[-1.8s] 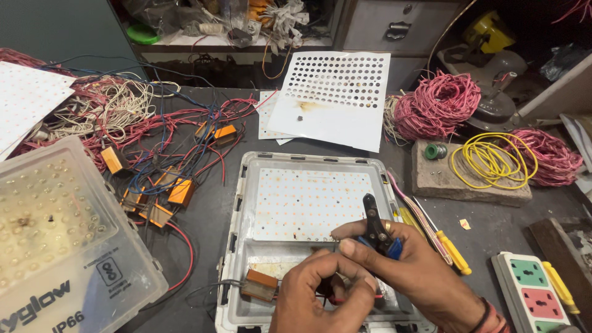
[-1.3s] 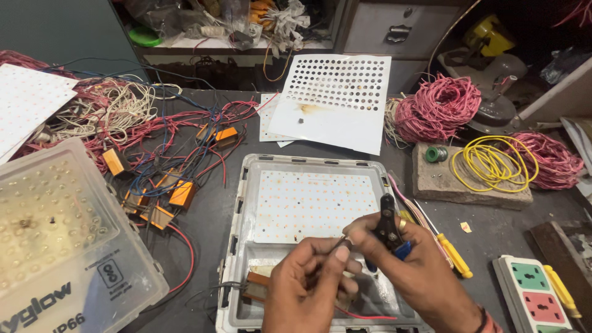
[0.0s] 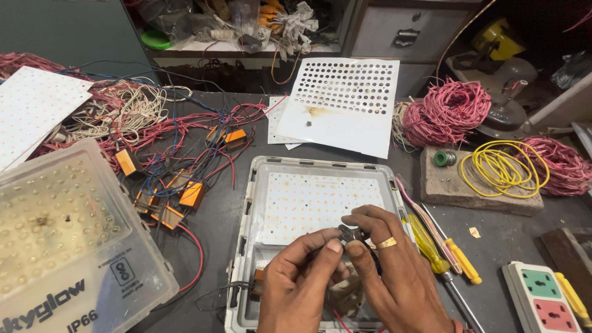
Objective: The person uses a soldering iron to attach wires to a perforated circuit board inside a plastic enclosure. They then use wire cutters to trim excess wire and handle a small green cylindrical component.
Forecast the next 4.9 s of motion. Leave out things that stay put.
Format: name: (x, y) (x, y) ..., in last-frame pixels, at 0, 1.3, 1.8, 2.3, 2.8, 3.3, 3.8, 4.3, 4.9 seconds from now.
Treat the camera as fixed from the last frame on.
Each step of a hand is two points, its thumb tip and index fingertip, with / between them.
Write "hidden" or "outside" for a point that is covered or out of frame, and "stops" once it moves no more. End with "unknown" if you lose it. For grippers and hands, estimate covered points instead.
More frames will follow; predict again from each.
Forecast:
right hand: (352, 246)/(353, 221) (361, 238)/(368, 232) (357, 252)/(350, 210) (357, 251)/(349, 217) (358, 256)/(353, 209) (355, 256)/(354, 208) (351, 256)/(353, 205) (349, 256)/(352, 211) (350, 253)/(353, 229)

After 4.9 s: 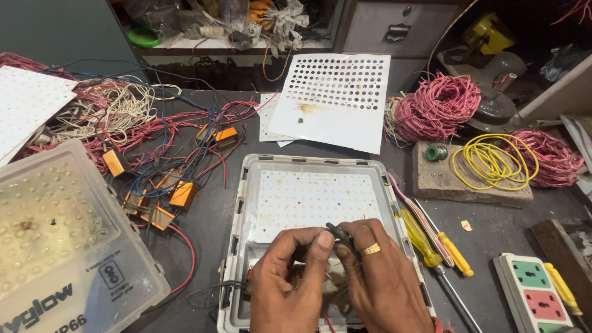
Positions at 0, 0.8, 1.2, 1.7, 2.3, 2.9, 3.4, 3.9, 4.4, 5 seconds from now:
blue-handled wire cutters: (344, 238) (348, 240) (345, 239) (346, 240) (343, 240) (342, 240) (342, 238) (474, 209) (464, 217) (445, 223)
thin black wire: (324, 232) (323, 232) (325, 235) (325, 234) (322, 232) (319, 234) (323, 233) (320, 238) (317, 243) (327, 240)
left hand: (329, 240)/(330, 239) (323, 241)/(324, 230) (326, 245)/(327, 235) (325, 244)/(328, 235) (326, 241)/(327, 237) (322, 240)/(325, 237) (327, 238)/(330, 250) (340, 255)/(339, 262) (333, 243)/(331, 240) (334, 245)/(331, 235)
right hand: (341, 250)/(343, 225) (341, 247)/(342, 214) (339, 249)/(341, 212) (338, 250)/(341, 211) (338, 249)/(346, 236) (338, 250)/(343, 224) (343, 249)/(349, 234) (455, 162)/(435, 185) (451, 197)/(458, 205) (427, 220)/(446, 217)

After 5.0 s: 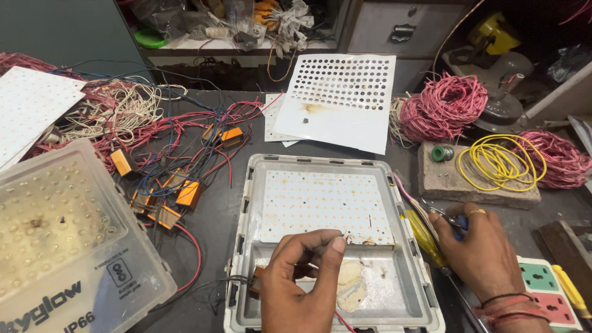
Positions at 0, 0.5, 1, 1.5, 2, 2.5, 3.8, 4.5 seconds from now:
small green solder spool: (442, 154) (442, 154) (442, 154) (442, 154) (442, 154) (442, 154) (449, 146) (361, 208)
thin black wire: (333, 240) (342, 240) (337, 240) (331, 236) (328, 235) (314, 228) (315, 224) (318, 225)
left hand: (341, 244)/(337, 234) (344, 248)/(341, 239) (342, 245)/(339, 238) (337, 241)/(333, 238) (330, 245)/(326, 235) (317, 236)/(312, 223) (322, 226)/(314, 227) (323, 231)/(317, 228)
right hand: (435, 219)/(454, 216) (440, 220)/(459, 202) (436, 221)/(451, 204) (390, 221)/(390, 210) (368, 236)/(371, 226) (363, 229)/(366, 220) (436, 152)/(445, 139) (358, 225)/(360, 198)

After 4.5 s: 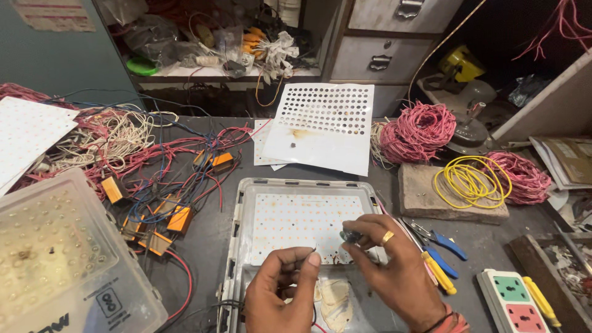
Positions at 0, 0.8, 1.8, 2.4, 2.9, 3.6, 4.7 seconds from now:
small green solder spool: (352, 236) (337, 244) stops
thin black wire: (312, 252) (313, 254) (325, 265) (331, 272) (331, 271) (326, 273) (322, 270)
left hand: (317, 258)/(311, 254) (318, 259)/(312, 255) (329, 269)/(320, 265) (330, 275)/(323, 268) (333, 273)/(325, 269) (331, 274)/(321, 273) (325, 272)/(317, 267)
right hand: (349, 251)/(350, 226) (341, 259)/(334, 233) (355, 260)/(346, 229) (346, 271)/(342, 265) (343, 267)/(347, 263) (377, 241)/(379, 243) (429, 259)/(437, 237)

